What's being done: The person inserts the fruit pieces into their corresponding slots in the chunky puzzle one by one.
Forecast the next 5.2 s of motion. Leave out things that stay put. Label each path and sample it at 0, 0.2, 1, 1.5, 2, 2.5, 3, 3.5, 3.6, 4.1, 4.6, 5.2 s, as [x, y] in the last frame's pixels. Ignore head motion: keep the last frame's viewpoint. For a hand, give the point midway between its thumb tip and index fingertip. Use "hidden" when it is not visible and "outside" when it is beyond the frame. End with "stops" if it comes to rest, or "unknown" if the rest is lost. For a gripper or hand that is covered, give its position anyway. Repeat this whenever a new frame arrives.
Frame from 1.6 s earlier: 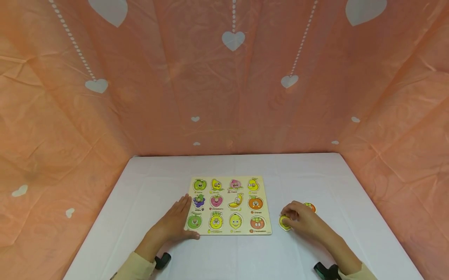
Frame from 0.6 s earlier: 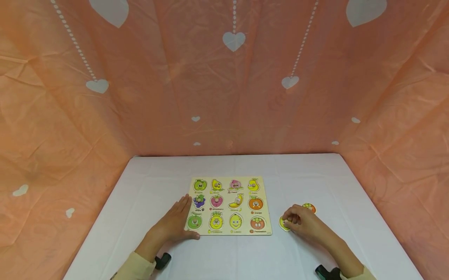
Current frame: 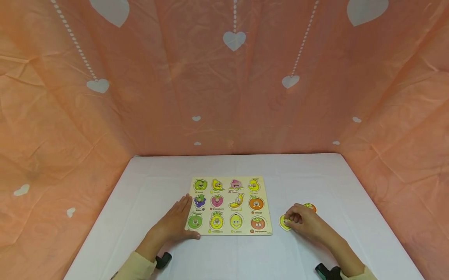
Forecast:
yellow lemon puzzle piece: [286, 222] [284, 220] [271, 214] [261, 214] [252, 217] [244, 219] [239, 220] stops
right hand: [282, 223] [280, 221] [268, 214] [258, 215] [248, 218] [241, 220] [235, 221] stops

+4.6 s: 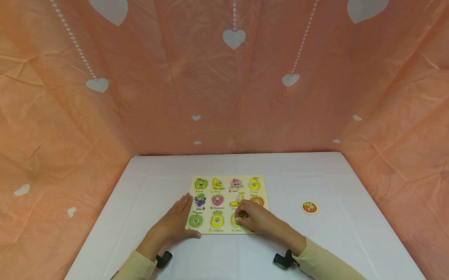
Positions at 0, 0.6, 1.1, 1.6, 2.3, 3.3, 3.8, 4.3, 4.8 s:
right hand: [233, 222] [234, 222] [244, 220] [258, 213] [284, 206] [304, 206] [305, 208] [307, 209] [299, 207]

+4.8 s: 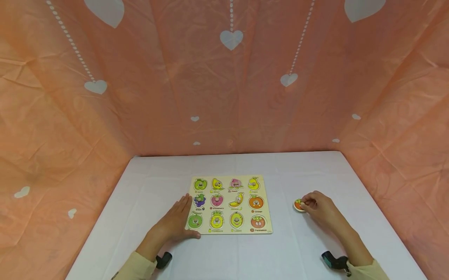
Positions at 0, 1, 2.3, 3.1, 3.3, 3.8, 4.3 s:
red-orange persimmon puzzle piece: [301, 205] [277, 210] [259, 220] stops
right hand: [299, 206] [275, 211] [257, 221] [256, 223] [256, 223] [255, 224] [259, 217]

